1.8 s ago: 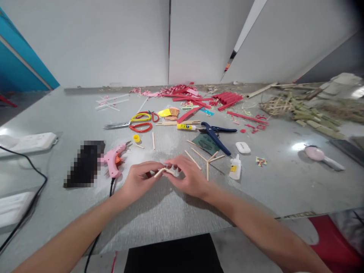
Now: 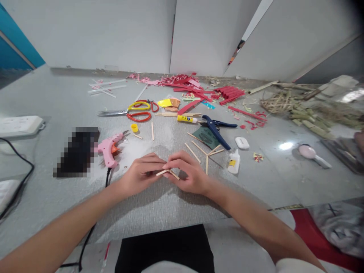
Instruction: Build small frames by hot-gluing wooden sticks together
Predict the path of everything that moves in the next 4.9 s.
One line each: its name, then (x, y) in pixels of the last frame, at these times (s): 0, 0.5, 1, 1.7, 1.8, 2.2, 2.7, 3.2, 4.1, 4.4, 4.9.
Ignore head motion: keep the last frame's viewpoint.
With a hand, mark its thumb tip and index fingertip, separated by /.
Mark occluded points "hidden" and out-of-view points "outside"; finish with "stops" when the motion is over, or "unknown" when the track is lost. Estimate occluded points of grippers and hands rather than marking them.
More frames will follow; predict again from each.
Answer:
small glued wooden stick frame: (164, 171) (162, 164) (164, 162) (165, 163) (166, 163) (166, 163) (165, 164) (166, 166) stops
left hand: (167, 173)/(175, 172) (162, 162)/(165, 160) (158, 161)/(161, 159) (160, 164)/(163, 161) (160, 164)/(163, 161) (158, 164)/(163, 160) (156, 163)/(162, 161) (157, 165)/(161, 162) (159, 168)/(165, 167) (160, 171)/(166, 167) (162, 169)/(167, 166)
right hand: (166, 175)/(164, 170) (171, 169)/(164, 163) (163, 166)/(164, 165) (162, 166)/(166, 170) (162, 165)/(165, 170) (163, 163)/(166, 169) (175, 157)/(168, 172) (175, 162)/(168, 166) (174, 169)/(169, 167) stops

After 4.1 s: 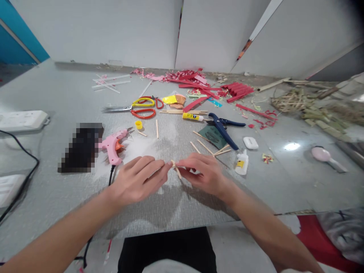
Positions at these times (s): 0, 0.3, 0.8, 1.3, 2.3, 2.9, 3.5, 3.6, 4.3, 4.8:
small glued wooden stick frame: (173, 165) (173, 167) (172, 166) (134, 133) (145, 137) (166, 160) (165, 161) (164, 160) (163, 154) (153, 148)
short wooden stick: (178, 173) (179, 173) (177, 170) hidden hidden (170, 155) (173, 151) (171, 152) (169, 160) (159, 158)
left hand: (164, 167)/(171, 167) (165, 170)/(171, 167) (167, 168)/(172, 166) (140, 133)/(140, 144) (147, 140)/(149, 144) (163, 159)/(165, 159) (165, 161)/(167, 162) (164, 160)/(167, 162) (162, 156)/(161, 153) (151, 152)/(152, 146)
right hand: (180, 169)/(174, 167) (180, 169)/(176, 170) (179, 168)/(175, 167) (184, 156)/(179, 153) (166, 147)/(161, 146) (170, 161)/(171, 155) (172, 151)/(173, 150) (172, 153)/(171, 153) (171, 164)/(171, 168) (164, 164)/(161, 154)

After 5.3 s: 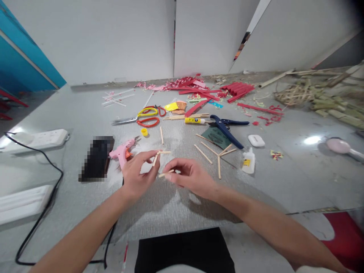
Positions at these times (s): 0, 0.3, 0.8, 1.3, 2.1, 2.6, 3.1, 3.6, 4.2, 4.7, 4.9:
right hand: (164, 176)/(164, 174) (163, 171)/(165, 171) (165, 168)/(170, 154) (164, 171)/(170, 156) (165, 171)/(170, 157) (165, 171)/(171, 158) (165, 173)/(168, 163) (166, 171)/(169, 166) (165, 173)/(170, 168) (166, 173)/(169, 168) (165, 173)/(166, 162)

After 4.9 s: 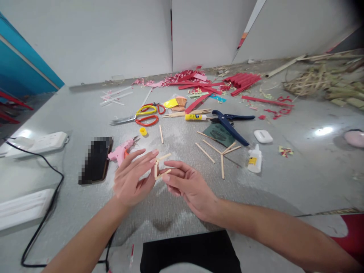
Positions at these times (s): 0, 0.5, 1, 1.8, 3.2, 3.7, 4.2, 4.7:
small glued wooden stick frame: (158, 162) (158, 162) (158, 161) (166, 166) (164, 156) (166, 158) (166, 155) (167, 158)
short wooden stick: (164, 174) (163, 175) (163, 174) hidden (171, 156) (173, 161) (185, 162) hidden
left hand: (155, 163)/(159, 159) (156, 163)/(160, 160) (155, 162)/(158, 160) (164, 163)/(161, 148) (167, 160)/(163, 165) (172, 161)/(167, 169) (167, 159)/(164, 163) (164, 159)/(162, 163)
right hand: (163, 178)/(164, 165) (162, 177)/(163, 156) (162, 177)/(164, 156) (177, 160)/(178, 153) (179, 159)/(175, 155) (169, 162)/(170, 161) (188, 152)/(189, 152) (188, 165)/(182, 162)

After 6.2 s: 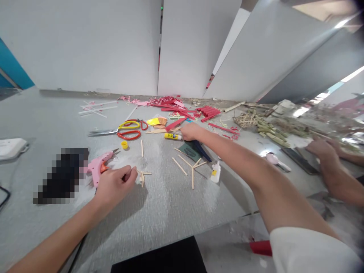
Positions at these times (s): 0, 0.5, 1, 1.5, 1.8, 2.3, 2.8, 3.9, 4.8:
short wooden stick: hidden hidden (162, 144) (154, 148) stops
long wooden stick: hidden hidden hidden hidden hidden hidden hidden (155, 163) (117, 139)
long red strip: (176, 124) (176, 124) (176, 124) (176, 124) (176, 124) (173, 123) (190, 112) (190, 130) (190, 130)
left hand: (135, 170)/(122, 184) (135, 170)/(123, 184) (135, 170)/(124, 184) (136, 171)/(125, 184) (136, 170)/(125, 184) (135, 171)/(125, 185) (135, 171)/(124, 184) (139, 176)/(144, 176) (122, 158)/(122, 172)
right hand: (184, 137)/(184, 135) (177, 152)/(179, 152) (161, 142)/(165, 143) (180, 136)/(181, 133) (181, 137)/(180, 133) (179, 128)/(180, 124) (196, 107)/(201, 105) (158, 164)/(154, 152) unknown

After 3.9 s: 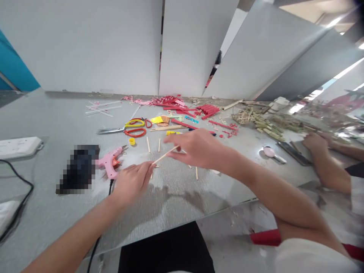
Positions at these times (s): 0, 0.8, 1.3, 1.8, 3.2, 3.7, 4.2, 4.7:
long wooden stick: (164, 155) (129, 134) (138, 137) (142, 138) (147, 142) (148, 144) (161, 160) (163, 159)
dark blue cutting pliers: (196, 131) (196, 131) (198, 136) (199, 138) (285, 146) (176, 154) (172, 156) (175, 155)
left hand: (151, 167)/(154, 168) (134, 152)/(135, 164) (138, 154)/(139, 167) (139, 154)/(140, 167) (144, 158)/(146, 169) (142, 162)/(143, 173) (149, 172)/(148, 181) (148, 171)/(149, 179)

